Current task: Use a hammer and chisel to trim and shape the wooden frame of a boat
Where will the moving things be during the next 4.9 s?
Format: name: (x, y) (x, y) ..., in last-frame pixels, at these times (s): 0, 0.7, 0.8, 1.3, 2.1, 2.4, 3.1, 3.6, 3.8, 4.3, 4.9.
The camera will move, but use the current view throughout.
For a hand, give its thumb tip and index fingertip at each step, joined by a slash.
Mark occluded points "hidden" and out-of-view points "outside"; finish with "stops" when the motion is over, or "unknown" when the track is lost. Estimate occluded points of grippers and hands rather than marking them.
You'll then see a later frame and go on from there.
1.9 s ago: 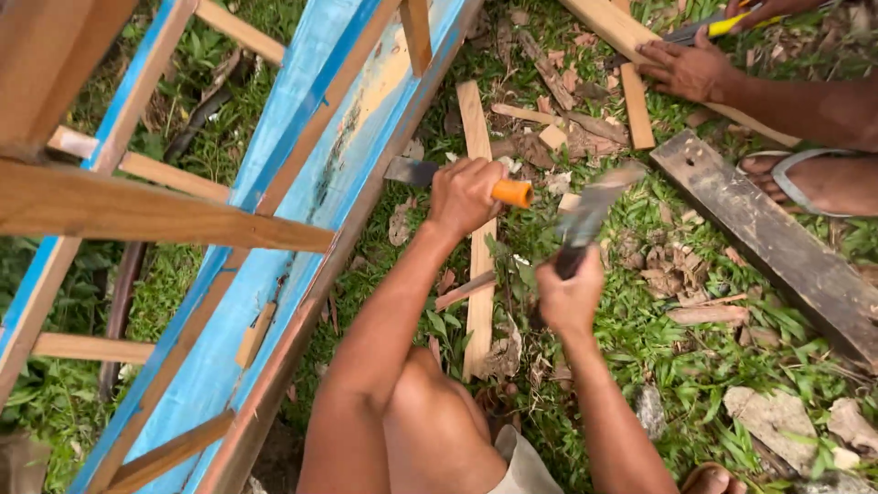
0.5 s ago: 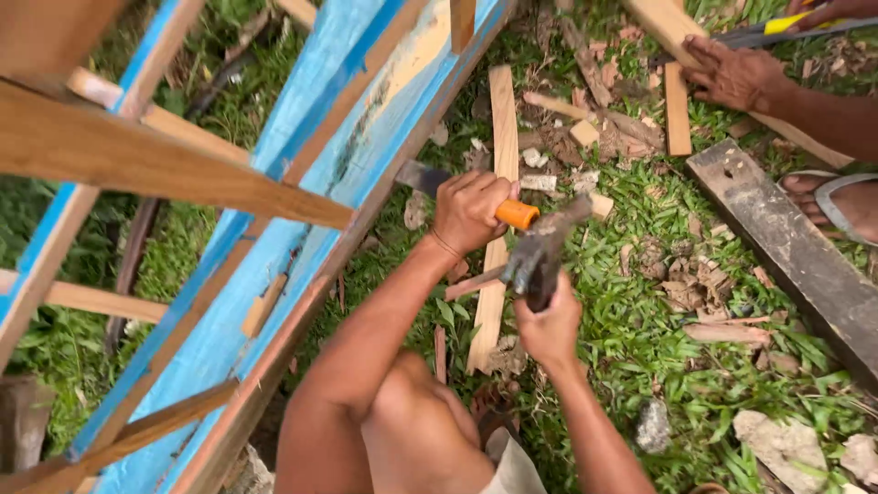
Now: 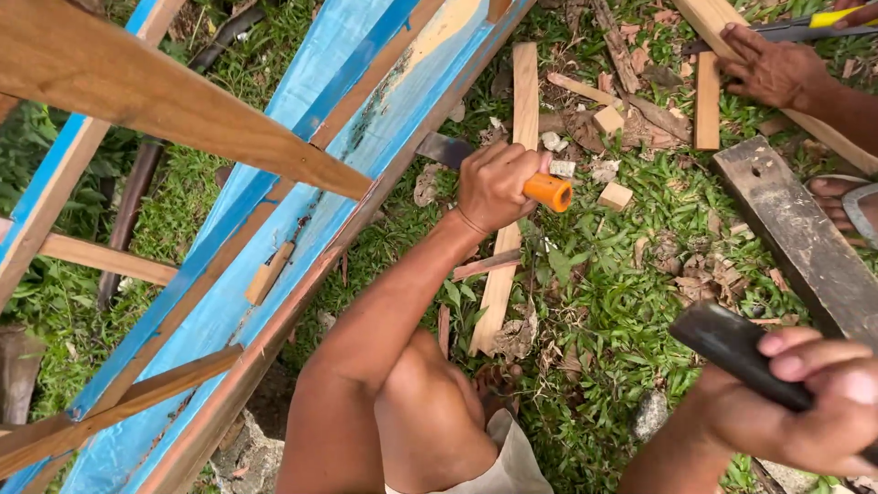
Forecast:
orange-handled chisel: (494, 170) (488, 182) (489, 183) (484, 195) (480, 198) (477, 205) (470, 209) (469, 201) (469, 215) stops
black-handled claw hammer: (803, 392) (831, 367) (832, 378) (574, 276) (678, 295) (684, 373) (707, 413) (651, 290) (725, 373) (736, 397) (619, 292)
left hand: (541, 166)/(534, 175) (539, 173)/(526, 185) (536, 179)/(521, 194) (536, 192)/(522, 199) (533, 194)/(521, 204) (532, 210)/(517, 215) (524, 209)/(507, 219) (520, 195)/(504, 208) (522, 211)/(498, 228) (527, 216)/(498, 229) (522, 211)/(502, 226)
right hand: (825, 390)/(834, 398) (746, 307)/(802, 325) (759, 328)/(822, 347) (554, 296)/(564, 282) (601, 287)/(615, 289) (632, 351)/(665, 336) (642, 329)/(659, 350) (580, 280)/(600, 287) (623, 312)/(665, 324) (649, 326)/(691, 344) (565, 294)/(590, 290)

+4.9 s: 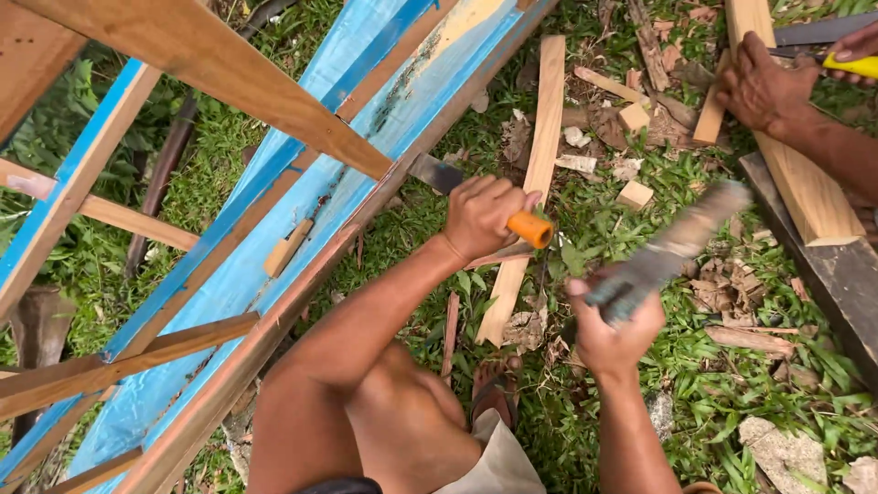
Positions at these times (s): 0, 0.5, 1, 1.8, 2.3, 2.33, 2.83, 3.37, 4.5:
orange-handled chisel: (481, 200) (475, 203) (478, 204) (470, 209) (477, 196) (476, 197) (464, 228) (461, 224) (451, 238)
black-handled claw hammer: (628, 281) (556, 278) (551, 282) (573, 284) (565, 279) (575, 278) (606, 355) (531, 294) (667, 394)
left hand: (536, 195)/(516, 210) (532, 208)/(509, 221) (536, 199)/(515, 209) (523, 217)/(503, 227) (522, 208)/(509, 209) (521, 210)/(509, 210) (511, 235)/(494, 243) (507, 221)/(490, 237) (500, 235)/(483, 251)
right hand: (574, 281)/(599, 278) (531, 296)/(547, 286) (534, 299)/(543, 288) (555, 301)/(564, 294) (541, 300)/(551, 282) (549, 297)/(561, 278) (543, 308)/(553, 313) (501, 306)/(519, 291) (580, 320)/(603, 329)

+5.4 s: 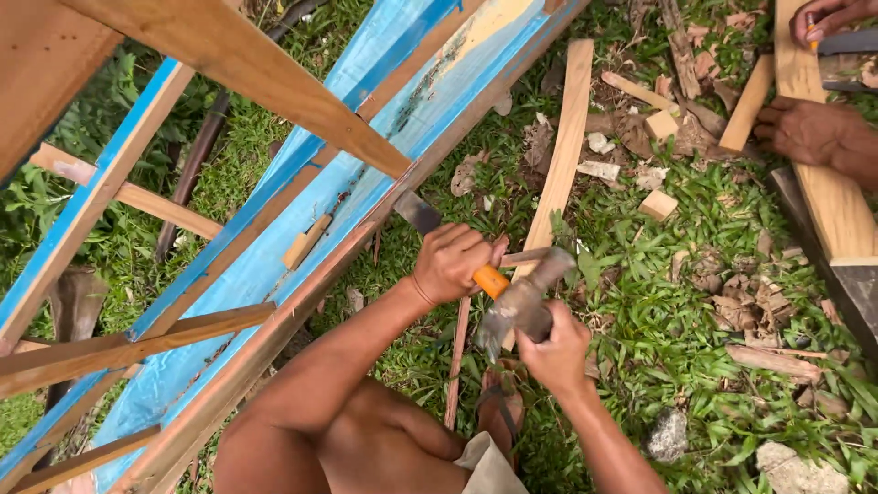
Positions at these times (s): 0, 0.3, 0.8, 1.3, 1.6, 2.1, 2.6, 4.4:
orange-handled chisel: (454, 247) (457, 242) (494, 101) (449, 124) (447, 128) (437, 131) (444, 131) (421, 153)
black-handled claw hammer: (530, 310) (521, 318) (694, 233) (667, 191) (769, 220) outside (732, 181) (570, 164)
left hand: (501, 245)/(481, 259) (511, 244)/(485, 254) (530, 86)/(514, 62) (472, 89)/(466, 67) (478, 97)/(467, 75) (461, 100)/(454, 85) (483, 104)/(463, 83) (457, 111)/(443, 125)
right hand: (521, 316)/(532, 314) (512, 316)/(518, 315) (627, 244)/(646, 245) (605, 239)/(626, 206) (634, 224)/(655, 167) (691, 248)/(844, 157) (579, 192)/(612, 164) (547, 207)/(590, 188)

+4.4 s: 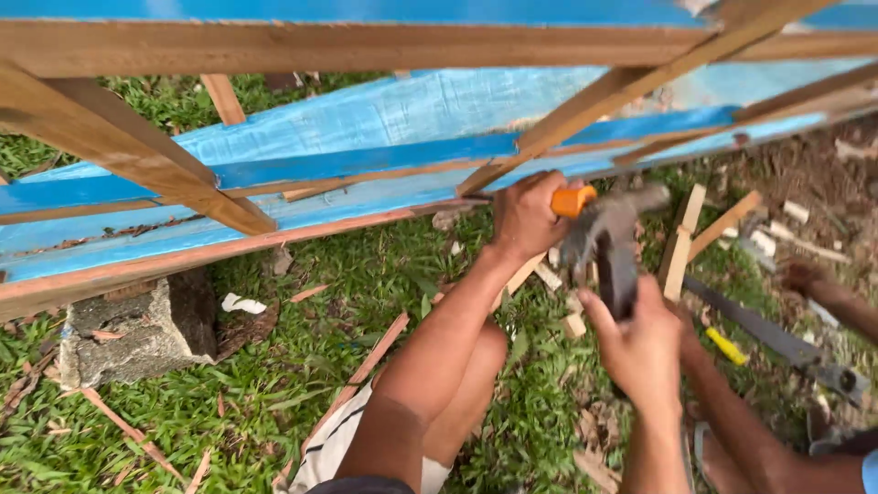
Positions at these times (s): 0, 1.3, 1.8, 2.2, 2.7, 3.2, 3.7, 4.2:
orange-handled chisel: (528, 200) (517, 195) (505, 196) (515, 199) (512, 222) (493, 202) (496, 196) (488, 194)
black-handled claw hammer: (617, 274) (593, 263) (576, 250) (754, 367) (659, 291) (566, 264) (563, 260) (556, 264)
left hand: (579, 194)/(564, 195) (563, 198)/(541, 200) (554, 198)/(537, 200) (552, 204)/(539, 200) (553, 231)/(537, 235) (550, 195)/(526, 214) (545, 201)/(523, 206) (532, 192)/(514, 205)
right hand: (584, 292)/(618, 297) (565, 285)/(587, 289) (565, 287)/(598, 291) (563, 275)/(584, 280) (626, 292)/(636, 304) (537, 286)/(568, 286) (542, 285)/(570, 284) (532, 291)/(565, 288)

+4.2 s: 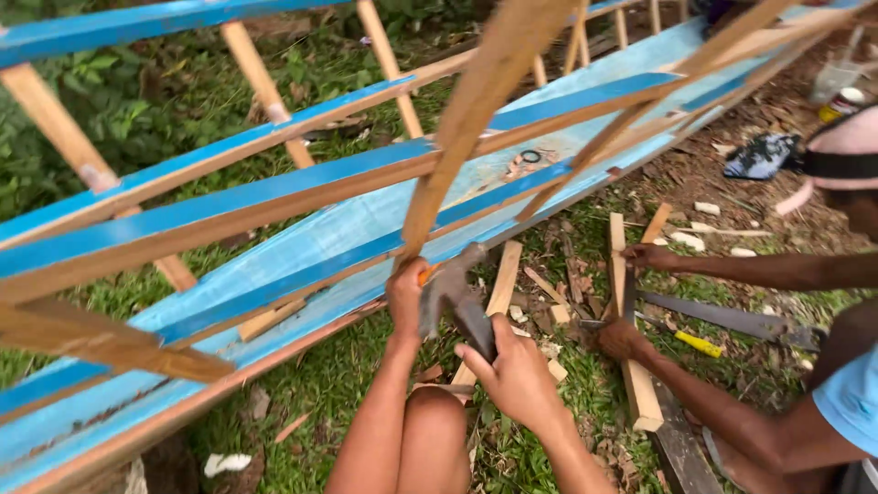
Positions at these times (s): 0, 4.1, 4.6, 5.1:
orange-handled chisel: (406, 284) (431, 309) (412, 317) (456, 298)
left hand: (441, 271)/(430, 286) (467, 309)/(447, 315) (442, 305)/(432, 318) (494, 270)/(479, 293)

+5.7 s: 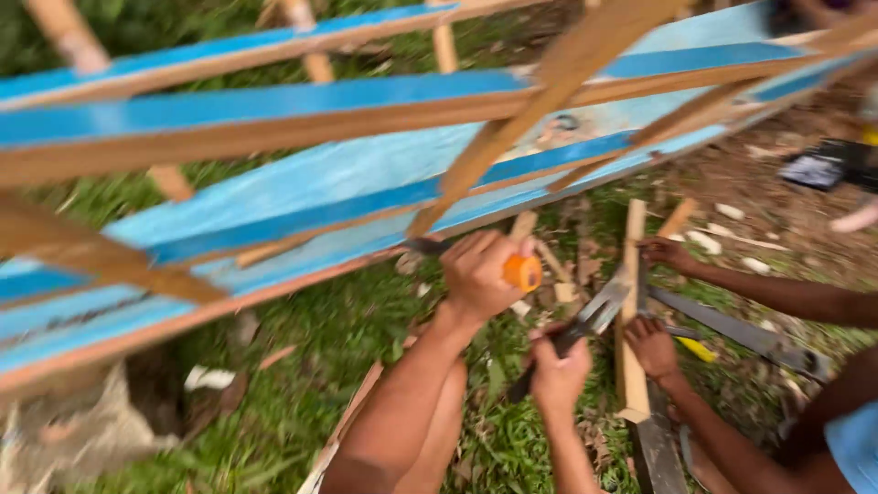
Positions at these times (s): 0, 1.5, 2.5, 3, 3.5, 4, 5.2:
orange-handled chisel: (475, 259) (440, 250) (433, 261) (424, 257) (418, 251) (431, 298) (450, 274)
black-handled claw hammer: (568, 338) (619, 343) (575, 330) (523, 312) (499, 300) (514, 300) (586, 325)
left hand: (529, 239)/(513, 261) (484, 225)/(463, 246) (479, 239)/(464, 262) (469, 235)/(457, 254) (452, 234)/(451, 240) (461, 292)/(450, 304) (498, 251)/(483, 270)
right hand: (536, 336)/(547, 332) (572, 338)/(596, 328) (548, 354)/(557, 354) (511, 343)/(525, 340) (489, 341)/(519, 326) (496, 333)/(523, 332) (561, 345)/(578, 357)

